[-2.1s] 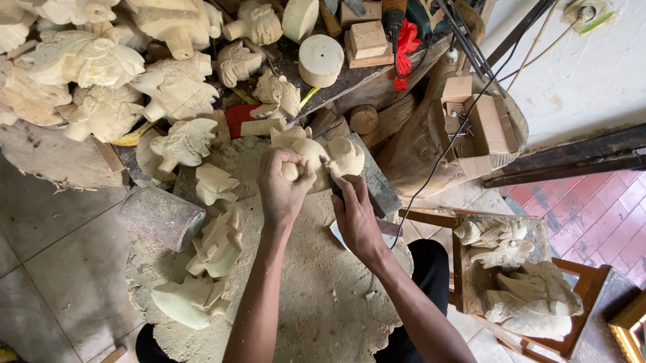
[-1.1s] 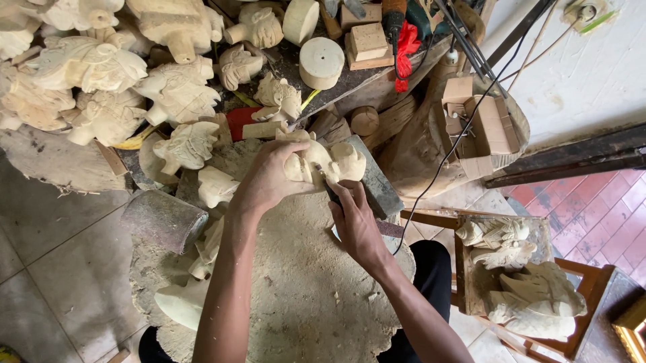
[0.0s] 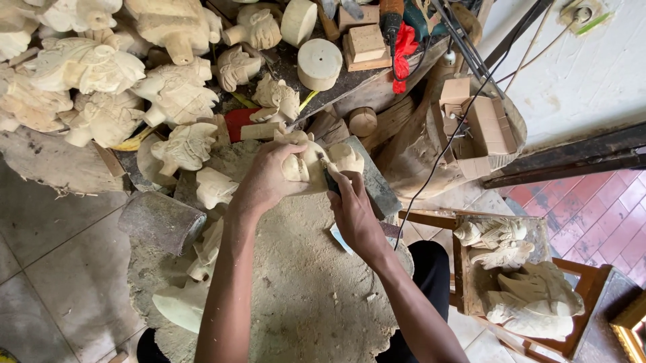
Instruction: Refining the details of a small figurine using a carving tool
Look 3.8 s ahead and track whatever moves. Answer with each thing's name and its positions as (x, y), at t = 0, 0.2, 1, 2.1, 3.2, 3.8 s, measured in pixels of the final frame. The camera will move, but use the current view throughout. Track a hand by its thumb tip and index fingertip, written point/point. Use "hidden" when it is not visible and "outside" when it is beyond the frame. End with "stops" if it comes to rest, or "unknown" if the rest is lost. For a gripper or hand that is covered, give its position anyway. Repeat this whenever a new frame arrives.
black corded rotary carving tool: (332, 182) (333, 181) (332, 186) (331, 188) (342, 190) (337, 190)
right hand: (331, 193)/(331, 171) (333, 193)/(331, 171) (331, 196)/(331, 178) (328, 200)/(328, 178) (337, 202)/(345, 169) (335, 198)/(333, 175)

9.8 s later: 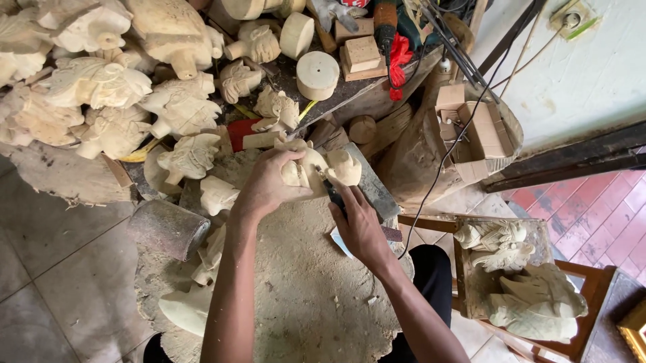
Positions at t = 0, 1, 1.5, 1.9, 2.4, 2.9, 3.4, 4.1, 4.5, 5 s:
pale wooden figurine with a rounded head: (314, 170) (314, 169) (313, 172) (316, 180) (316, 188) (322, 187) (308, 178) (303, 199) (296, 204) (303, 208)
black corded rotary carving tool: (334, 196) (339, 192) (374, 192) (394, 195) (395, 198) (393, 207) (397, 195) (378, 193) (355, 189) (355, 205)
left hand: (315, 196)/(307, 152) (314, 196)/(307, 152) (314, 198)/(307, 153) (314, 210)/(304, 168) (321, 221)/(306, 183) (327, 212)/(321, 156) (347, 207)/(344, 153) (322, 199)/(278, 171) (316, 205)/(272, 192) (320, 222)/(290, 175)
right hand: (331, 206)/(330, 179) (341, 202)/(333, 185) (364, 204)/(368, 192) (389, 221)/(388, 185) (392, 227)/(391, 174) (384, 229)/(383, 177) (390, 211)/(393, 185) (378, 201)/(377, 184) (353, 198)/(353, 184) (349, 209)/(349, 192)

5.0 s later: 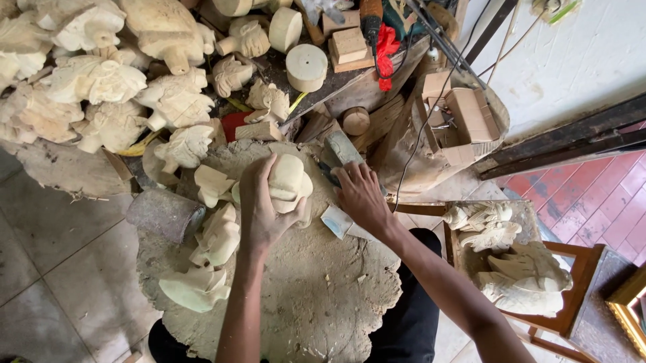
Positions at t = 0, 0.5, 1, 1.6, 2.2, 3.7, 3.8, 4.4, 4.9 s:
small light blue sandpaper piece: (336, 221) (344, 220) (311, 180) (306, 170) (297, 179) (306, 165) (297, 185) (307, 167) hidden
left hand: (305, 199)/(274, 155) (313, 192)/(290, 146) (298, 156)/(268, 136) (296, 153)/(270, 126) (289, 153)/(267, 126) (294, 153)/(273, 125) stops
right hand: (336, 191)/(336, 175) (346, 220)/(341, 214) (322, 192)/(315, 189) (320, 184)/(301, 176) (304, 198)/(284, 192) (320, 180)/(299, 170) (306, 203)/(284, 197) (317, 179)/(301, 169) (313, 182)/(297, 172)

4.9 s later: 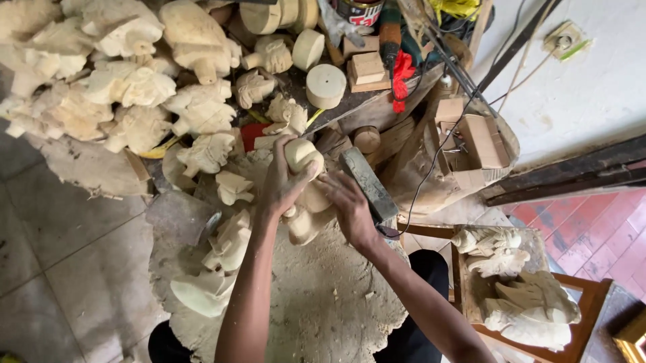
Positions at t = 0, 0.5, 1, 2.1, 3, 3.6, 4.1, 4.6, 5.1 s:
small light blue sandpaper piece: hidden hidden hidden (322, 175) (383, 174) (314, 201) (310, 200) (313, 200) (318, 182)
right hand: (331, 195)/(316, 185) (334, 196)/(318, 195) (325, 194)/(311, 188) (332, 189)/(318, 181) (383, 181)/(376, 172) (335, 202)/(315, 193) (320, 215)/(302, 209) (320, 214)/(303, 209) (330, 193)/(315, 185)

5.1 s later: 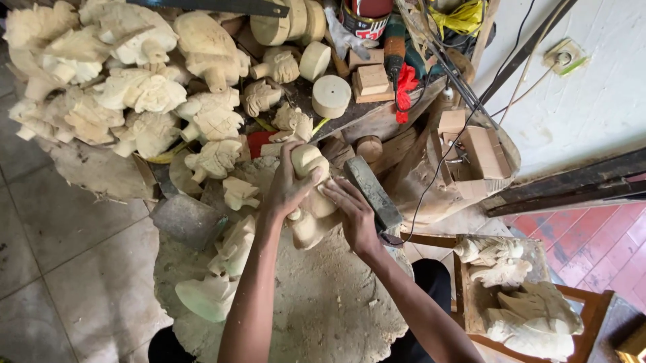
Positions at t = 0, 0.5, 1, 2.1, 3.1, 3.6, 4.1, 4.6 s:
small light blue sandpaper piece: (326, 188) (325, 189) hidden hidden hidden (317, 203) (324, 199) (329, 193)
right hand: (337, 199)/(323, 190) (335, 205)/(315, 195) (330, 213)/(310, 207) (337, 198)/(322, 188) (322, 218)/(303, 211) (328, 220)/(310, 214) (330, 213)/(315, 208) (329, 207)/(314, 200)

